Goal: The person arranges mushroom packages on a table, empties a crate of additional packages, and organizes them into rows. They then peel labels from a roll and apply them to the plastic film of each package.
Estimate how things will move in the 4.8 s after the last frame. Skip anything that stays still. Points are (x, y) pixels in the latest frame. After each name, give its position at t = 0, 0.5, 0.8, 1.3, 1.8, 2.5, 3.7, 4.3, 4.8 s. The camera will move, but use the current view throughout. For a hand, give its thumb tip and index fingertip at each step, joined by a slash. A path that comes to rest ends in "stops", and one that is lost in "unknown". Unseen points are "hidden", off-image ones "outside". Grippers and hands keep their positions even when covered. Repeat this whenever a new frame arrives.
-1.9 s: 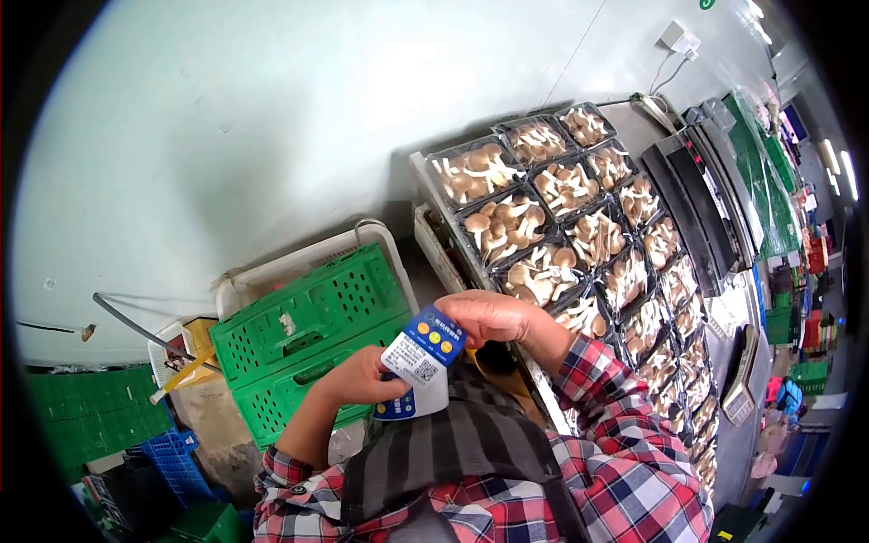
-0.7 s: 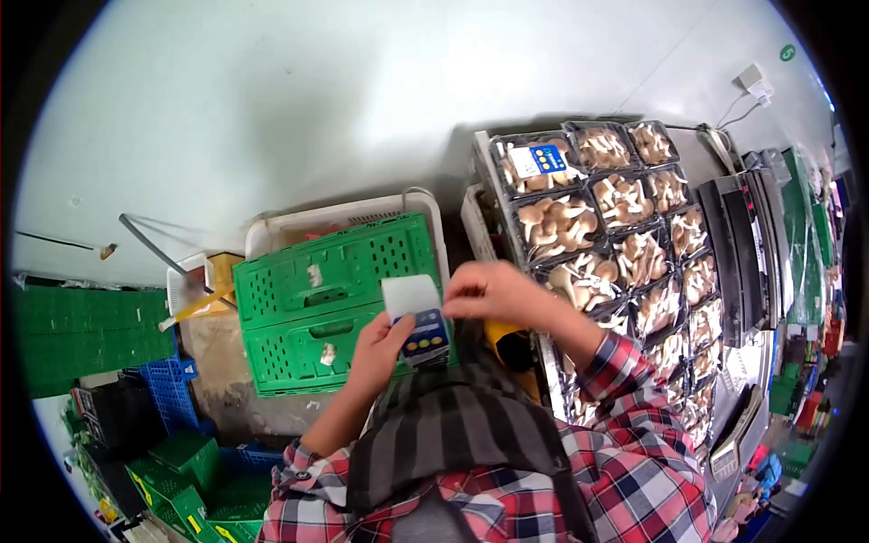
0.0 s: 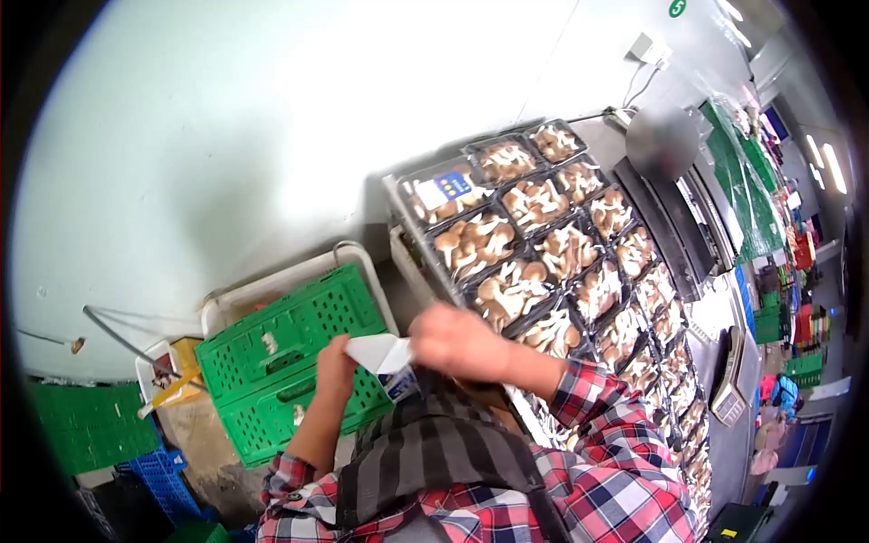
strip of labels on white backing: (384, 362) (407, 388) (377, 377) (357, 345) (381, 338) (389, 344) (362, 385) (375, 420) (416, 396)
blue and white label: (398, 356) (514, 154) stops
blue and white label: hidden hidden hidden hidden hidden (507, 207) (558, 140) stops
left hand: (343, 337)/(354, 340) (410, 417)/(425, 391) (389, 384)/(386, 371) (359, 341)/(371, 341) (354, 314)/(362, 316) (370, 308)/(383, 318) (342, 378)/(358, 385) (380, 429)/(389, 427) (397, 383)/(397, 382)
right hand: (427, 354)/(422, 351) (533, 141)/(540, 144) (514, 156)/(521, 156) (381, 345)/(374, 327) (490, 251)/(488, 243) (527, 201)/(523, 190) (375, 403)/(378, 393) (401, 439)/(391, 431) (457, 410)/(455, 399)

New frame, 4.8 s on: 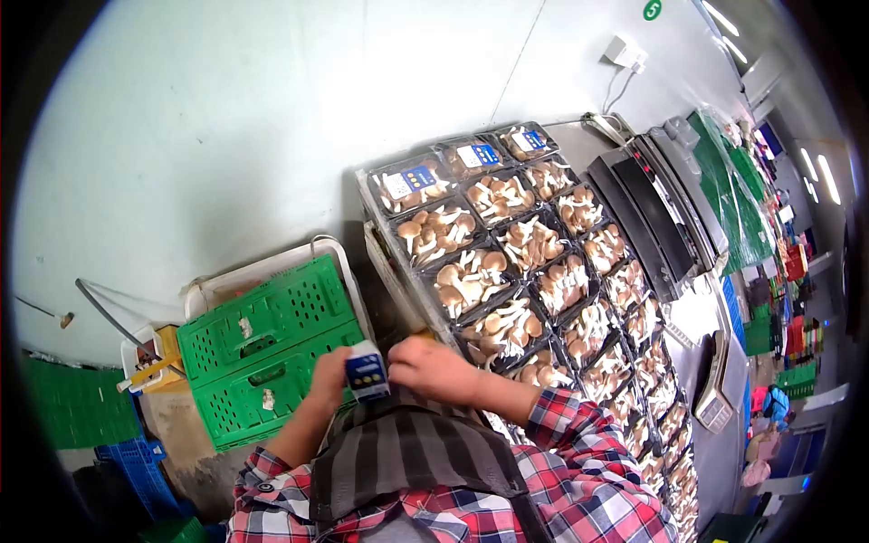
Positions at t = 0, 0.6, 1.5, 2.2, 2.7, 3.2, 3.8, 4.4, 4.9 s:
strip of labels on white backing: (367, 371) (354, 360) (336, 393) (341, 367) (371, 397) (363, 365) (365, 368) (384, 380) (374, 346)
blue and white label: hidden hidden hidden (408, 330) (500, 201) stops
blue and white label: hidden hidden hidden hidden hidden hidden (542, 194) (553, 177) (553, 177)
left hand: (353, 360)/(354, 360) (340, 355)/(351, 360) (324, 384)/(338, 386) (317, 346)/(331, 346) (359, 425)/(366, 424) (351, 359)/(353, 383) (351, 382)/(351, 377) (374, 383)/(370, 379) (370, 358)/(365, 364)
right hand: (402, 383)/(398, 370) (378, 398)/(370, 392) (401, 293)/(403, 285) (444, 317)/(443, 310) (514, 196)/(525, 193) (381, 378)/(372, 347) (561, 192)/(566, 193) (567, 176)/(586, 172) (393, 381)/(389, 375)

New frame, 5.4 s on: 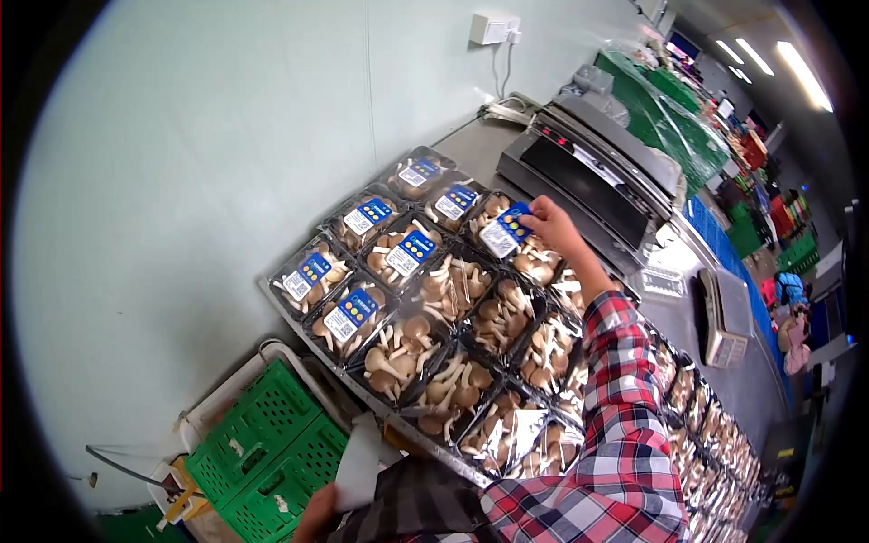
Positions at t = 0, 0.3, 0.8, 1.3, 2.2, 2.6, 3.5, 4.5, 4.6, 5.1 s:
strip of labels on white backing: (358, 468) (367, 474) (330, 474) (327, 476) (310, 479) (317, 479) (342, 491) (349, 497) (338, 504) (346, 505)
blue and white label: hidden hidden hidden (386, 384) (454, 280) stops
left hand: (343, 489)/(349, 485) (364, 506)/(370, 500) (320, 471)/(337, 481) (295, 467)/(309, 463) (311, 482)/(327, 489) (321, 489)/(331, 484) (341, 516)/(348, 514) (343, 520)/(353, 519) (340, 525)/(352, 524) (353, 520)/(357, 515)
right hand: (521, 217)/(527, 214) (504, 220)/(515, 211) (347, 479)/(332, 460) (410, 372)/(410, 365) (337, 500)/(324, 491) (341, 495)/(334, 489) (386, 384)/(389, 363) (465, 384)/(475, 364) (465, 384)/(484, 350) (375, 531)/(369, 528)

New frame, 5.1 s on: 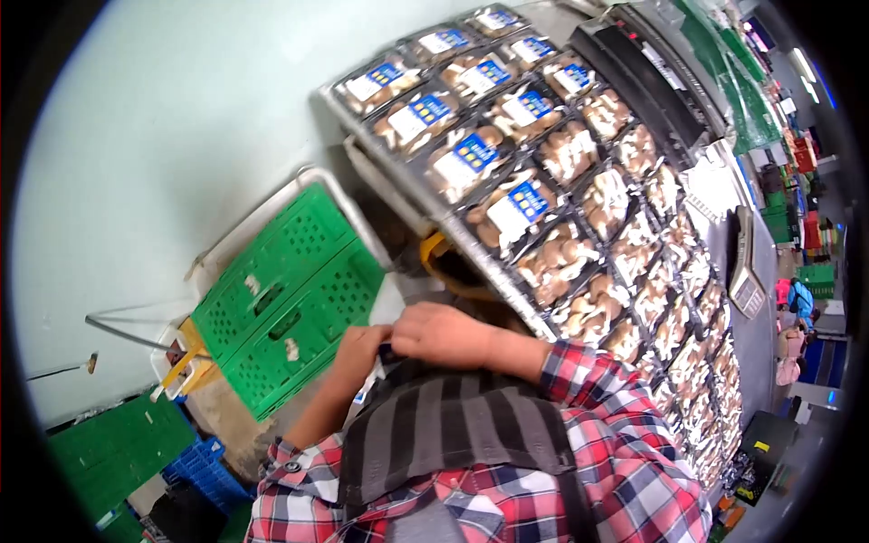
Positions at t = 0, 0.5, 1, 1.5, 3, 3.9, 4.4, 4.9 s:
strip of labels on white backing: (386, 315) (452, 338) (438, 353) (414, 321) (469, 353) (493, 336) (492, 353) (467, 363)
blue and white label: hidden hidden hidden (517, 284) (611, 115) stops
left hand: (388, 337)/(394, 333) (448, 366)/(449, 365) (417, 354)/(427, 366) (392, 324)/(400, 320) (448, 350)/(448, 350) (476, 357)/(469, 359) (485, 378)/(471, 382) (462, 383)/(457, 397)
right hand: (415, 351)/(409, 346) (596, 136)/(603, 137) (499, 304)/(488, 281) (548, 267)/(542, 259) (507, 365)/(506, 351) (516, 371)/(513, 364) (673, 162)/(674, 161) (645, 160)/(658, 149)

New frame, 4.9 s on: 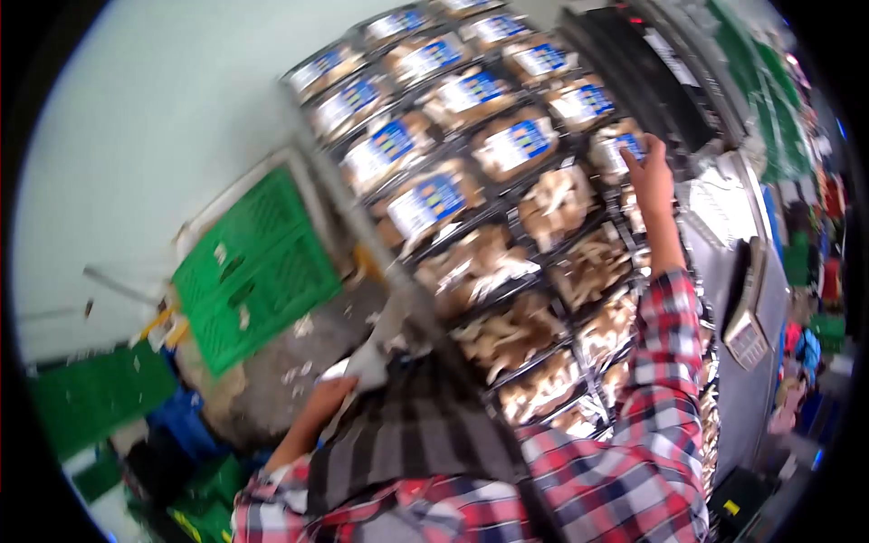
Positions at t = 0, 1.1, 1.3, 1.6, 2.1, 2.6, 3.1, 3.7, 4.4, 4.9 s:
strip of labels on white backing: (368, 361) (353, 347) (340, 348) (378, 368) (340, 381) (336, 371) (347, 366) (369, 373) (307, 407) (330, 411)
blue and white label: hidden hidden (427, 340) (565, 203) stops
blue and white label: hidden hidden hidden hidden hidden hidden (466, 339) (476, 278) (477, 270) (477, 270)
left hand: (354, 380)/(354, 392) (348, 349)/(348, 353) (323, 328)/(337, 324) (368, 405)/(376, 397) (333, 370)/(347, 385) (336, 382)/(336, 386) (334, 351)/(343, 347) (364, 409)/(375, 401) (313, 410)/(329, 415) (330, 430)/(341, 421)
right hand: (615, 157)/(639, 146) (374, 397)/(368, 390) (476, 327)/(471, 316) (578, 192)/(591, 189) (360, 396)/(351, 366) (360, 401)/(355, 386) (484, 343)/(490, 328) (491, 266)/(503, 259) (332, 427)/(325, 420) (348, 445)/(341, 439)

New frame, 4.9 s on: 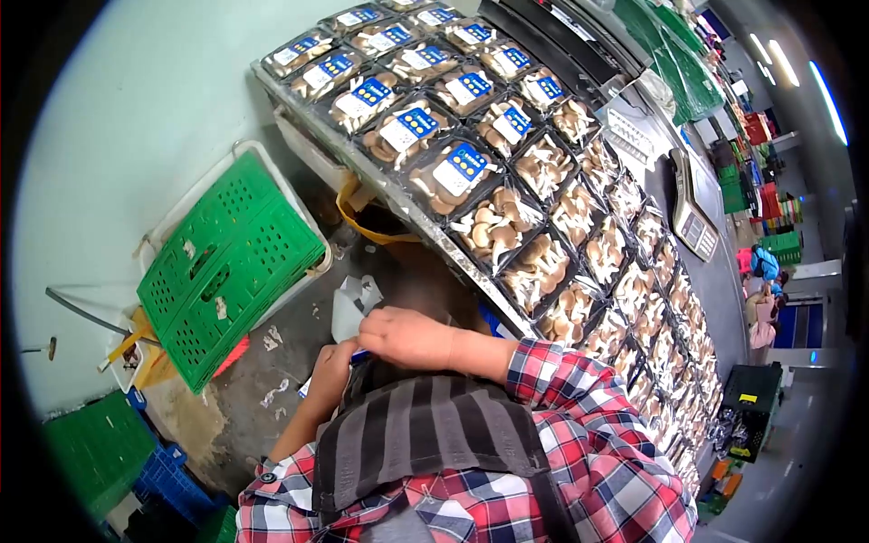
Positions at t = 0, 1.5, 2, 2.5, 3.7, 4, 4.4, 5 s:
strip of labels on white backing: (350, 323) (375, 359) (362, 338) (400, 304) (409, 322) (430, 350) (373, 371) (246, 536)
left hand: (352, 353)/(360, 343) (384, 391)/(386, 382) (365, 347)/(365, 362) (401, 325)/(398, 336) (396, 321)/(407, 328) (446, 390)/(442, 380) (362, 370)/(365, 376) unknown
right hand: (379, 352)/(370, 345) (515, 210)/(533, 183) (398, 365)/(391, 362) (438, 340)/(436, 333) (581, 163)/(585, 165) (551, 164)/(557, 153) (428, 384)/(398, 357) (180, 532)/(170, 530)

